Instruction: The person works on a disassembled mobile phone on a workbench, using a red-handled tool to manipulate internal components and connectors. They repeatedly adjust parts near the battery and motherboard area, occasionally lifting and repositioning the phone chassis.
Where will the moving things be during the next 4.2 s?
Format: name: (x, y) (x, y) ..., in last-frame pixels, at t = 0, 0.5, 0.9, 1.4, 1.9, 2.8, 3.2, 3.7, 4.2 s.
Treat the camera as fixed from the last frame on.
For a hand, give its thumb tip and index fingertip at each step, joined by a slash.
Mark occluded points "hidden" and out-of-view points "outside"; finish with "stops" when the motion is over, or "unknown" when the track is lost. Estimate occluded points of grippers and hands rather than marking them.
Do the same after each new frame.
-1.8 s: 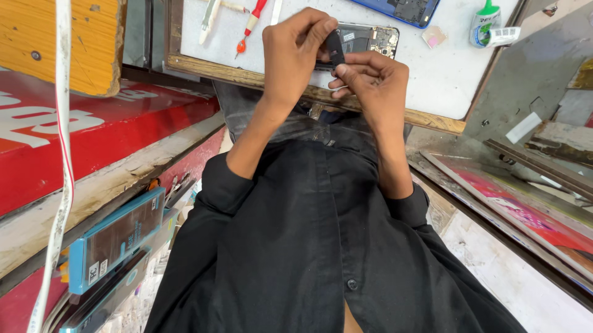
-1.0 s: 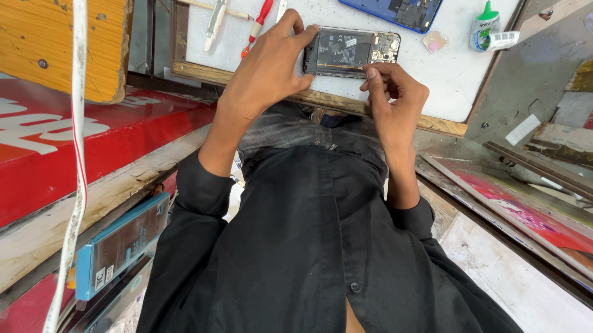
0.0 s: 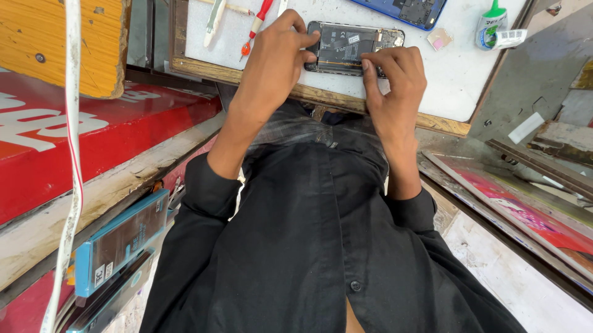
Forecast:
black motherboard cover plate: (415, 11) (415, 11) (415, 11) (415, 11) (407, 36) (395, 74) (384, 63) (393, 43) (385, 38)
left hand: (306, 54)/(318, 30) (311, 57)/(321, 25) (303, 61)/(312, 22) (308, 62)/(310, 19) (308, 60)/(312, 19) (369, 88)/(379, 38) (372, 96)/(381, 62) (376, 73)/(388, 44) (371, 70)/(380, 37)
right hand: (367, 60)/(367, 56) (386, 58)/(387, 51) (383, 65)/(387, 51) (425, 16)/(430, 10) outside/(441, 2) (415, 62)/(410, 58) (410, 71)/(418, 65) (417, 67)/(416, 64) (420, 66)/(420, 64)

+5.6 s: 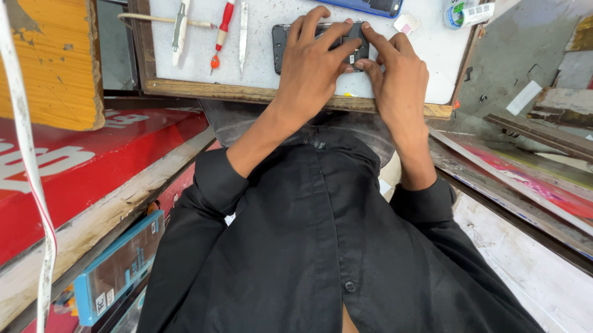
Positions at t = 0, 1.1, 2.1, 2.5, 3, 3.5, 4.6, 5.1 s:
left hand: (347, 64)/(357, 39) (302, 75)/(301, 30) (342, 87)/(340, 59) (338, 96)/(340, 63) (314, 89)/(321, 58) (298, 72)/(300, 28) unknown
right hand: (358, 62)/(366, 24) (346, 68)/(347, 37) (353, 62)/(348, 30) (363, 57)/(345, 30) (345, 77)/(342, 37) (349, 77)/(353, 32) (349, 64)/(356, 37) (349, 66)/(357, 38)

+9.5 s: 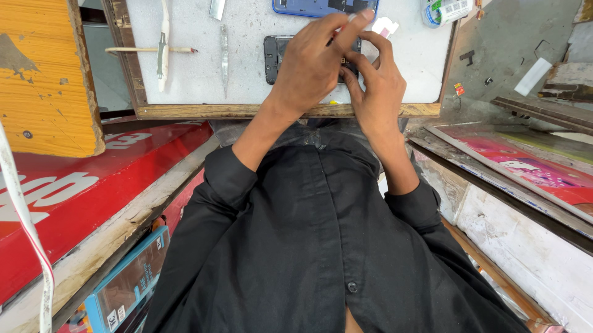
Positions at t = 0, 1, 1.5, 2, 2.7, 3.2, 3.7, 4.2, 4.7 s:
red-handled screwdriver: hidden hidden hidden hidden hidden outside (320, 1) (330, 2) (336, 8)
left hand: (341, 44)/(358, 18) (339, 38)/(363, 4) (338, 40)/(358, 9) (332, 52)/(364, 18) (344, 49)/(364, 22) (308, 6)/outside outside (338, 8)/outside (343, 17)/outside

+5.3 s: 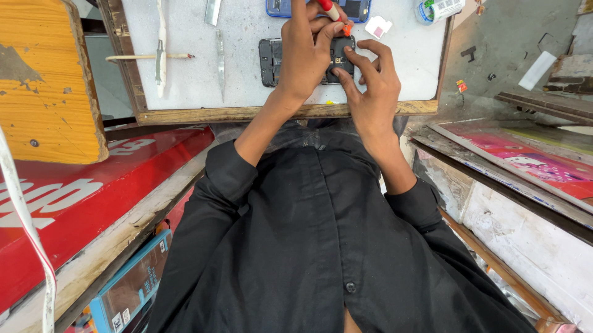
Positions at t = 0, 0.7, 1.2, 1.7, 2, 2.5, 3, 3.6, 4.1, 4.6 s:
red-handled screwdriver: (332, 11) (333, 11) (338, 14) hidden hidden hidden hidden hidden outside outside
left hand: (338, 18)/(330, 3) (339, 20)/outside (343, 24)/outside (365, 47)/(391, 20) (363, 47)/(380, 9) (359, 40)/(385, 1) (365, 42)/(386, 7) (361, 50)/(388, 8) outside outside
right hand: (335, 71)/(347, 49) (339, 71)/(352, 39) (343, 72)/(354, 43) (353, 83)/(352, 60) (352, 81)/(352, 58) (347, 78)/(352, 56) (348, 81)/(352, 63) (348, 83)/(350, 62) (340, 74)/(348, 53) (340, 75)/(349, 55)

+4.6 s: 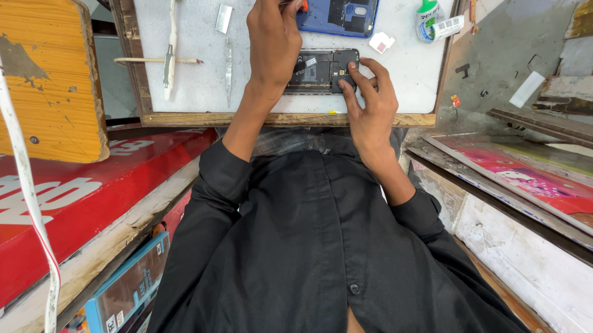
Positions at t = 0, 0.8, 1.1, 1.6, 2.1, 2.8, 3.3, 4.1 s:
red-handled screwdriver: (298, 3) outside (287, 2) (314, 4) (303, 16) (289, 32) (280, 34) (312, 61)
opened black phone chassis: (314, 71) (314, 71) (314, 71) (314, 71) (314, 71) (314, 71) (315, 87) (325, 86)
blue phone back cover: (332, 14) (332, 14) (332, 14) (332, 14) (332, 14) (319, 16) (319, 12) (346, 31)
left hand: outside (296, 5)/outside (296, 6)/outside outside outside (307, 41)/(268, 3) (295, 40)/(250, 6) (325, 67)/(295, 30)
right hand: (342, 84)/(351, 64) (324, 29)/(329, 6) (320, 27)/(323, 12) outside/(320, 4) outside/(337, 8) (352, 33)/(350, 22) (348, 21)/(349, 10) (361, 78)/(361, 71)

